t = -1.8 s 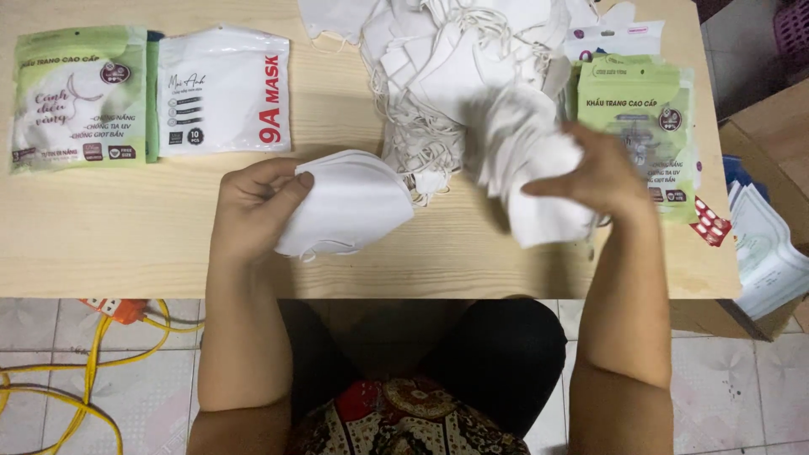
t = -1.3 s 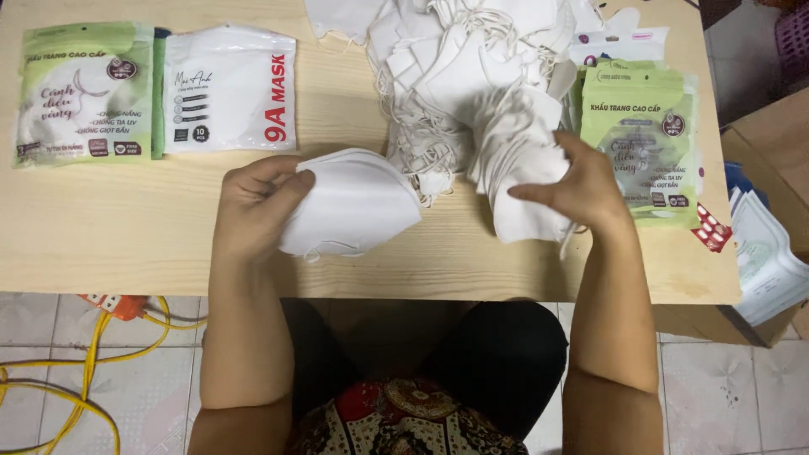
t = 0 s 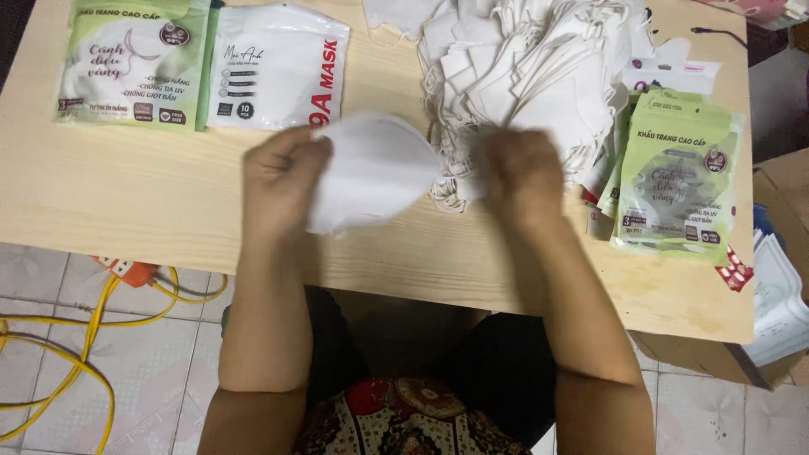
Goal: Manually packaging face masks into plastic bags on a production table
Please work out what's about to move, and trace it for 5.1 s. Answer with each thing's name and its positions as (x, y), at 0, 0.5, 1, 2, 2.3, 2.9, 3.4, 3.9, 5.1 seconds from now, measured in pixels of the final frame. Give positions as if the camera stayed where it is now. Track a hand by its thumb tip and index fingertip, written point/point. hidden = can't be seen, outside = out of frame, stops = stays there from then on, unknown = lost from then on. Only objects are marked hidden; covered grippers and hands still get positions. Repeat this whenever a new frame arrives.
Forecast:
thin stack of white masks: (370, 172) (432, 221) (433, 250) (454, 236) (454, 235) (447, 224) (453, 225) (456, 227) (462, 218)
left hand: (327, 144)/(326, 155) (419, 187)/(428, 188) (429, 196)/(443, 194) (444, 197)/(446, 205) (444, 196)/(446, 202) (435, 184)/(437, 186) (424, 184)/(436, 194) (434, 188)/(445, 196) (447, 185)/(430, 204)
right hand: (482, 145)/(488, 174) (523, 131)/(524, 118) (507, 198)/(513, 183) (552, 134)/(563, 105) (568, 111)/(563, 103) (564, 166)/(597, 128) (498, 195)/(505, 183) (492, 198)/(499, 189) (543, 139)/(534, 100)

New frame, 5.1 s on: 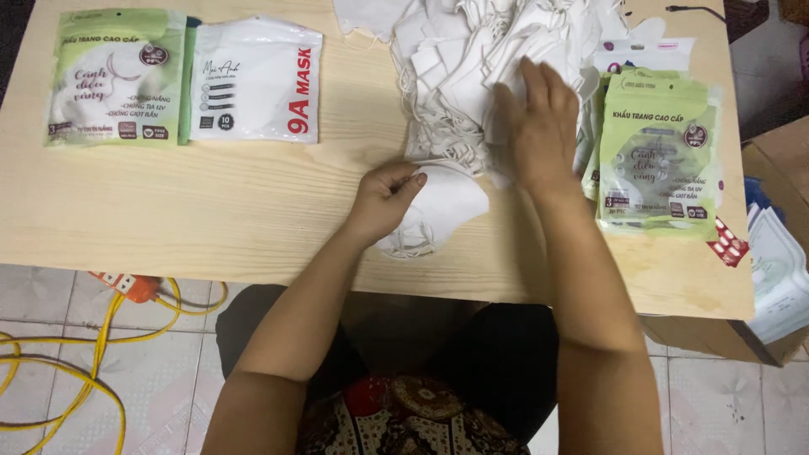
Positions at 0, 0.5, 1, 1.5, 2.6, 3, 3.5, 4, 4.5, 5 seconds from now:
thin stack of white masks: (436, 207) (424, 174) (415, 140) stops
thick stack of white masks: hidden hidden (442, 193) (435, 197) (428, 212) (433, 196) (433, 197) (429, 193) (438, 200) (439, 198)
left hand: (422, 176)/(407, 196) (405, 146)/(411, 140) (401, 162)/(414, 158) (401, 163)/(417, 166) (403, 170)/(420, 177) (405, 174)/(416, 155) (406, 176)/(419, 163) (403, 175)/(417, 163) (400, 164)/(413, 153) (410, 167)/(420, 169)
right hand: (514, 125)/(500, 86) (542, 111)/(541, 110) (470, 170)/(477, 153) (457, 171)/(465, 161) (437, 181)/(437, 174) (494, 111)/(491, 77) (537, 87)/(538, 76) (579, 112)/(583, 105) (489, 172)/(497, 162) (476, 173)/(481, 164)

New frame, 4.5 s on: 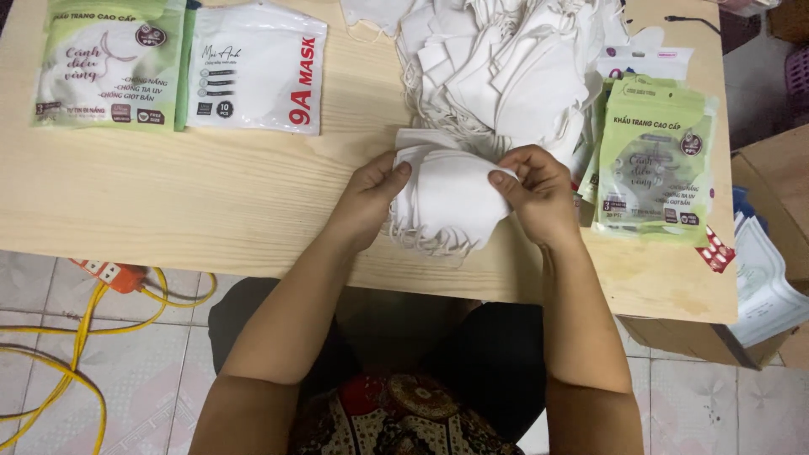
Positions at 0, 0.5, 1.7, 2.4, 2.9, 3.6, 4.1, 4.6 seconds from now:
thick stack of white masks: (442, 200) (444, 198) (425, 182) (435, 193) (441, 208) (487, 235) (495, 235) (416, 181)
left hand: (407, 162)/(420, 152) (417, 165)/(427, 168) (396, 168)/(398, 144) (397, 151)/(413, 138) (423, 192)/(418, 132) (464, 215)/(481, 199) (461, 228)/(459, 182) (408, 168)/(404, 146)
right hand: (494, 174)/(502, 164) (481, 174)/(486, 165) (534, 84)/(539, 82) (464, 176)/(468, 159) (468, 191)/(476, 169) (488, 260)/(497, 229) (491, 257)/(497, 239) (475, 195)/(442, 165)

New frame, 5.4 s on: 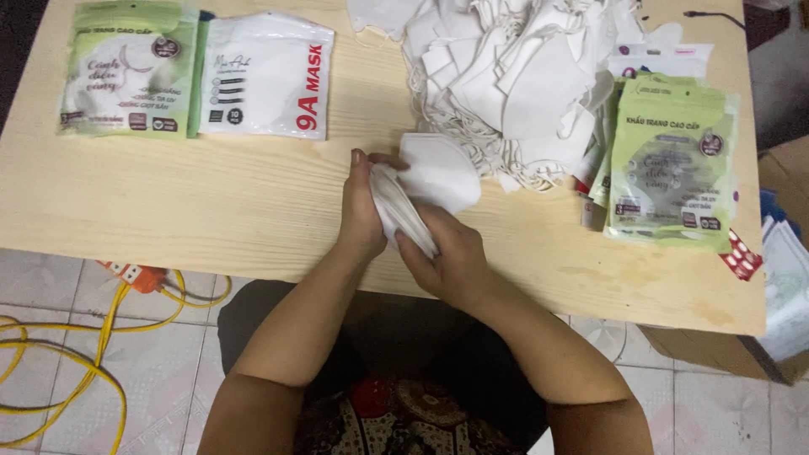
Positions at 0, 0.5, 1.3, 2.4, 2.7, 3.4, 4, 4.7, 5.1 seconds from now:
left hand: (355, 152)/(394, 165) (373, 145)/(417, 165) (385, 153)/(438, 169) (385, 149)/(440, 163) (385, 150)/(435, 161) (392, 151)/(434, 165) (398, 146)/(438, 161) (405, 142)/(434, 154) (396, 143)/(446, 173)
right hand: (399, 234)/(402, 207) (416, 249)/(418, 211) (407, 252)/(413, 214) (425, 230)/(418, 202) (415, 241)/(420, 198) (422, 233)/(426, 194) (406, 249)/(421, 202) (408, 253)/(428, 192) (415, 252)/(428, 191)

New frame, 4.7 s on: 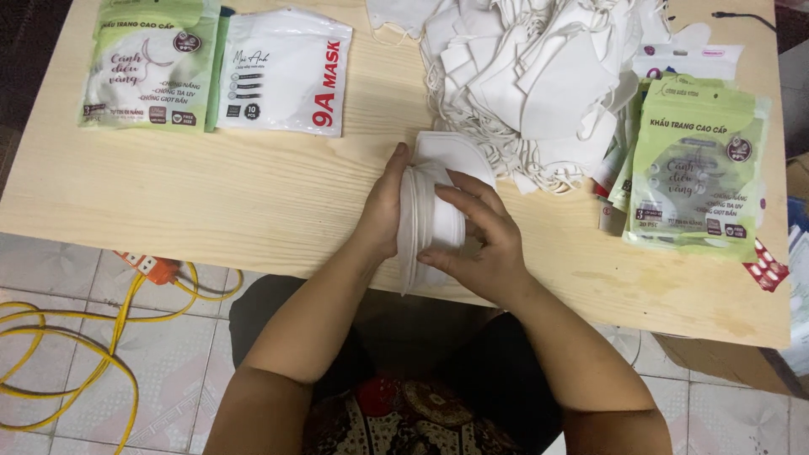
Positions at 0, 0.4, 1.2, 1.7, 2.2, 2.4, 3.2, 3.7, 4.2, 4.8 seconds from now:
thick stack of white masks: (427, 221) (423, 224) (428, 222) (428, 222) (429, 219) (428, 220) (429, 219) (418, 210) (358, 214) (383, 209)
left hand: (423, 140)/(451, 152) (414, 140)/(462, 172) (416, 141)/(447, 157) (417, 141)/(438, 152) (414, 137)/(441, 157) (412, 137)/(438, 159) (412, 137)/(438, 161) (404, 140)/(436, 160) (385, 128)/(416, 149) (390, 111)/(409, 135)
right hand: (423, 251)/(445, 190) (430, 251)/(445, 190) (422, 258)/(441, 189) (423, 251)/(438, 184) (440, 232)/(453, 173) (452, 226)/(433, 197) (444, 231)/(442, 184) (463, 198)/(472, 161) (539, 126)/(562, 80) (429, 238)/(412, 220)

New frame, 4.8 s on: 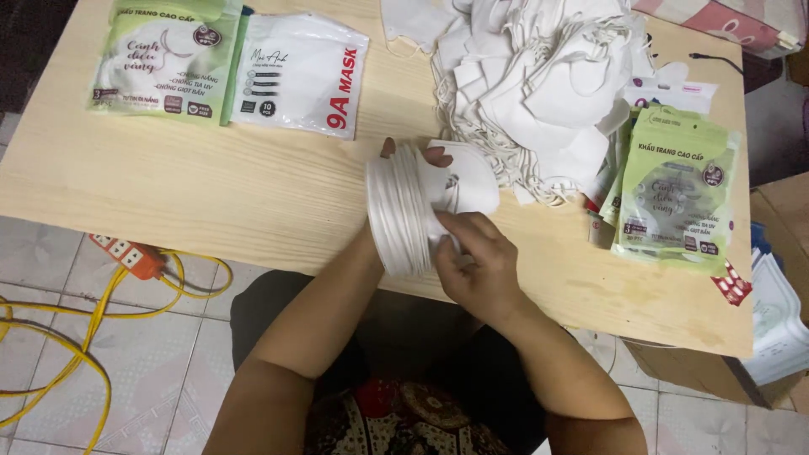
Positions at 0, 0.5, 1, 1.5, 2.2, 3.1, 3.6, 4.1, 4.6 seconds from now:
thick stack of white masks: (404, 209) (422, 209) (470, 173) (496, 197) (513, 228) (456, 148) (370, 92) (323, 74) (480, 206)
green plastic mask bag: (678, 192) (678, 192) (678, 192) (678, 192) (678, 192) (688, 186) (697, 182) (454, 187) (405, 187)
left hand: (421, 118)/(428, 142) (425, 148)/(413, 154) (452, 190)/(421, 118) (470, 224)/(470, 193) (490, 234)/(495, 202) (455, 176)/(455, 169) (383, 131)/(388, 130) (343, 105)/(336, 105) (462, 226)/(471, 202)
right hand: (448, 238)/(434, 220) (446, 245)/(480, 166) (486, 201)/(500, 173) (499, 236)/(515, 196) (506, 244)/(526, 199) (629, 235)/(633, 234) (658, 221)/(660, 225) (388, 154)/(387, 150) (497, 231)/(489, 202)

